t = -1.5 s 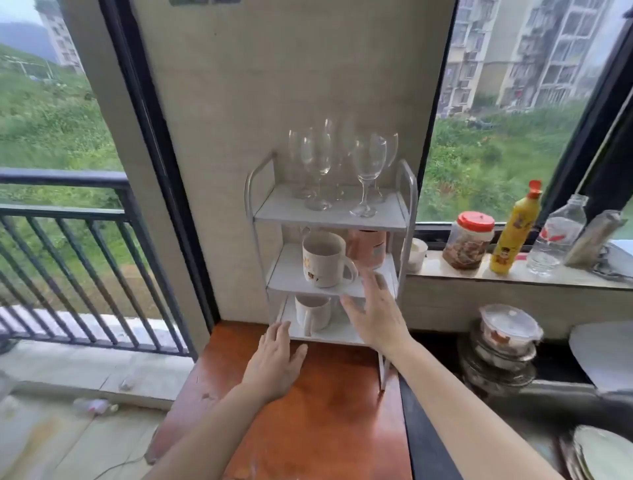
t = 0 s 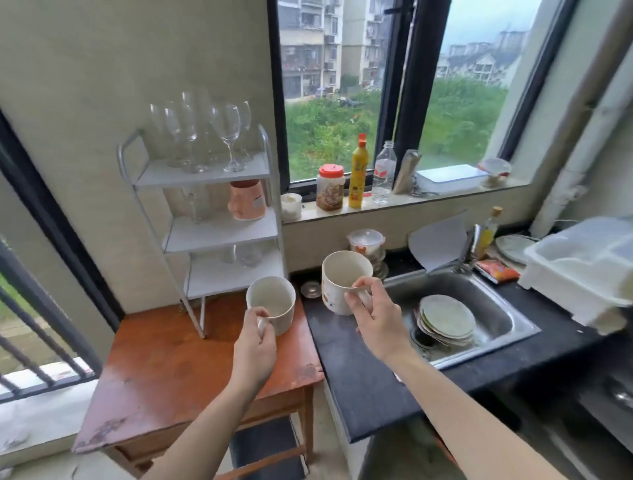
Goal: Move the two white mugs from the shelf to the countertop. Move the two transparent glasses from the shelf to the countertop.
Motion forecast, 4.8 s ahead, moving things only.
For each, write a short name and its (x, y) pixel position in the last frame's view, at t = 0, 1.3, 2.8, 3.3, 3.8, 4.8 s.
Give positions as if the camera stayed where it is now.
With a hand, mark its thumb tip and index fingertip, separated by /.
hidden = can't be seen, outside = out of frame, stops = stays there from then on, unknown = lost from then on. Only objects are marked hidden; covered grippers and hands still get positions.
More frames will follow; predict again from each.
white mug with orange print: (346, 282) outside hidden outside hidden hidden
plain white mug: (271, 304) outside outside outside outside hidden
left hand: (267, 324)/(271, 316) outside outside outside outside outside
right hand: (348, 293)/(352, 289) outside outside outside unknown

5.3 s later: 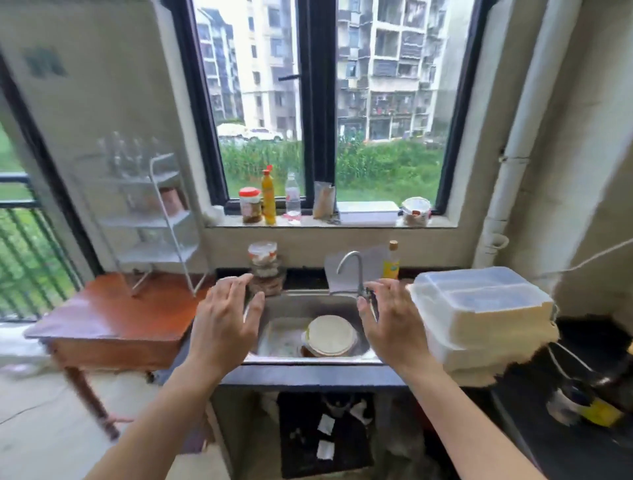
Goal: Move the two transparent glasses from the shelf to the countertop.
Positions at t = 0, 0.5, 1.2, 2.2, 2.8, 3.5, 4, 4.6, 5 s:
ribbed clear glass mug: hidden hidden hidden hidden (147, 241) (121, 251) (159, 260) (275, 333) outside
smooth clear glass mug: hidden hidden (161, 220) (147, 235) (153, 239) (142, 239) (174, 265) (277, 387) outside
left hand: (257, 294)/(249, 281) (155, 264)/(147, 255) (130, 241)/(126, 238) (125, 253)/(126, 249) (149, 237)/(152, 240) (119, 252)/(117, 260) (152, 263)/(149, 272) (262, 332)/(251, 349) outside
right hand: (363, 301)/(368, 288) (231, 253)/(236, 244) (181, 232)/(185, 229) (152, 237)/(158, 243) (160, 245)/(163, 249) (152, 246)/(149, 253) (185, 277)/(180, 284) (290, 416)/(282, 448) outside

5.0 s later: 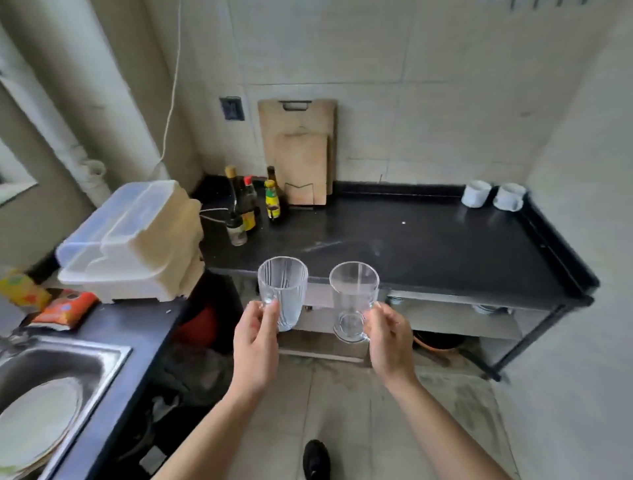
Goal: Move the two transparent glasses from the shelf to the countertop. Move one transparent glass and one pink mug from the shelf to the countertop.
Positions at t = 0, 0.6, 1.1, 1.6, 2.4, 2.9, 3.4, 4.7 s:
ribbed clear glass mug: (283, 290) (432, 173) (461, 172) (441, 183) (436, 182) (439, 176) (439, 176) hidden
smooth clear glass mug: (353, 300) (488, 182) (501, 175) (465, 184) (458, 178) (457, 173) (457, 173) hidden
left hand: (274, 299)/(267, 330) (426, 170)/(416, 188) (457, 168)/(453, 180) (438, 180)/(437, 190) (438, 187)/(446, 192) (435, 123)/(427, 121) (346, 88)/(325, 72) unknown
right hand: (370, 309)/(380, 330) (495, 199)/(501, 211) (504, 183)/(511, 195) (468, 192)/(475, 199) (457, 187)/(449, 189) (479, 120)/(480, 120) (373, 82)/(372, 61) unknown

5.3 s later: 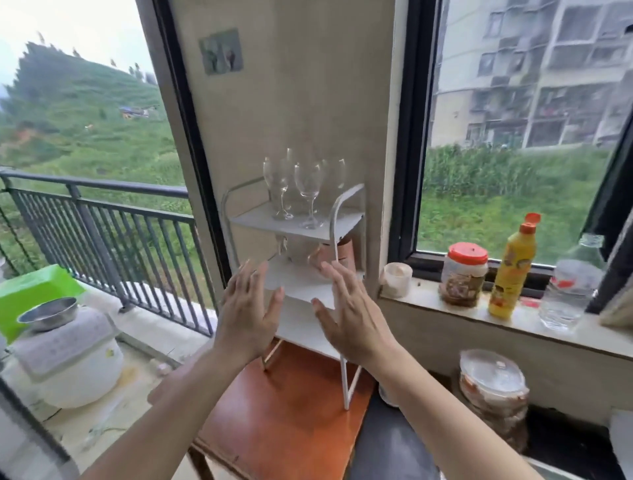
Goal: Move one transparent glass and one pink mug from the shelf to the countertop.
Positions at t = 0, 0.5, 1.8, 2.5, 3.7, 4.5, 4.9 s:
grid-patterned clear glass mug: (288, 248) (288, 248) (256, 258) (242, 293) hidden hidden hidden
pink mug: (338, 255) (338, 255) (318, 266) (288, 307) hidden hidden hidden
left hand: (279, 288)/(265, 264) (279, 248)/(274, 241) (249, 264)/(251, 277) (228, 310)/(223, 324) unknown
right hand: (317, 299)/(326, 263) (302, 270)/(303, 262) (313, 265)/(304, 277) (291, 318)/(277, 340) unknown

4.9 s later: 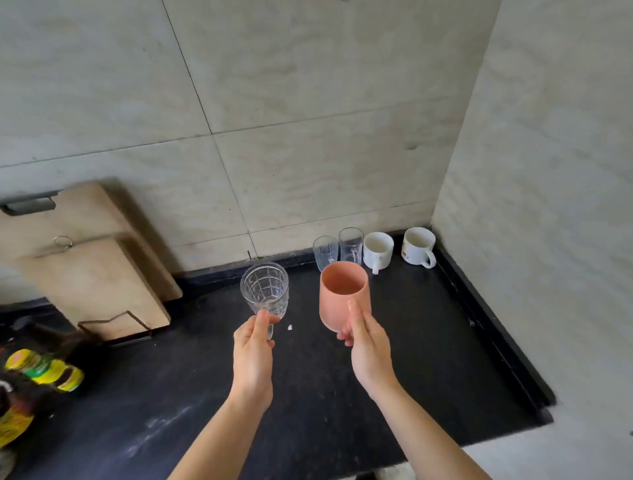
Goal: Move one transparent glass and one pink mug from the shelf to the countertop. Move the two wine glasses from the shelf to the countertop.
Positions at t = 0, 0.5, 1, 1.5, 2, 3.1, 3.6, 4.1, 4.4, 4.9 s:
grid-patterned clear glass mug: (265, 291) (266, 283) (268, 273) stops
pink mug: (344, 295) (312, 279) (301, 269) (300, 266) (302, 271) stops
left hand: (263, 311)/(282, 319) (268, 295)/(280, 298) (268, 283)/(278, 285) (263, 272)/(267, 277) (141, 207)/(121, 188) unknown
right hand: (355, 304)/(343, 331) (317, 281)/(309, 297) (303, 270)/(297, 284) (302, 272)/(306, 275) (216, 183)/(225, 160) unknown

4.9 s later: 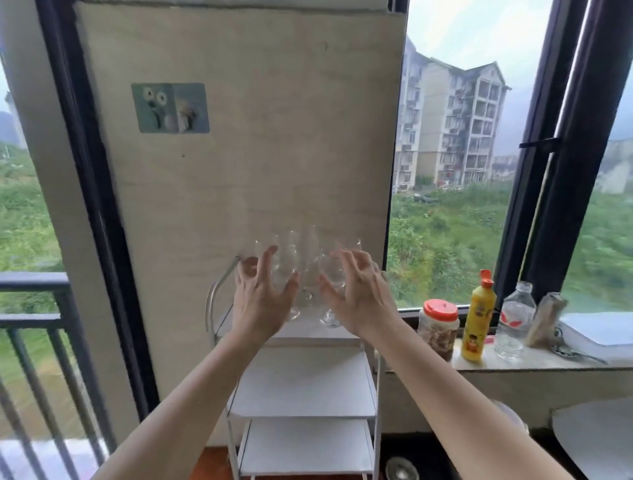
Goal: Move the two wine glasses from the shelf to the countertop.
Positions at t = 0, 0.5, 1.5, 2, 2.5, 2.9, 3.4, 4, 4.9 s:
clear wine glass: (284, 274) (272, 266) outside hidden hidden hidden hidden hidden hidden
left hand: (297, 272)/(275, 244) (292, 264)/(261, 244) outside unknown

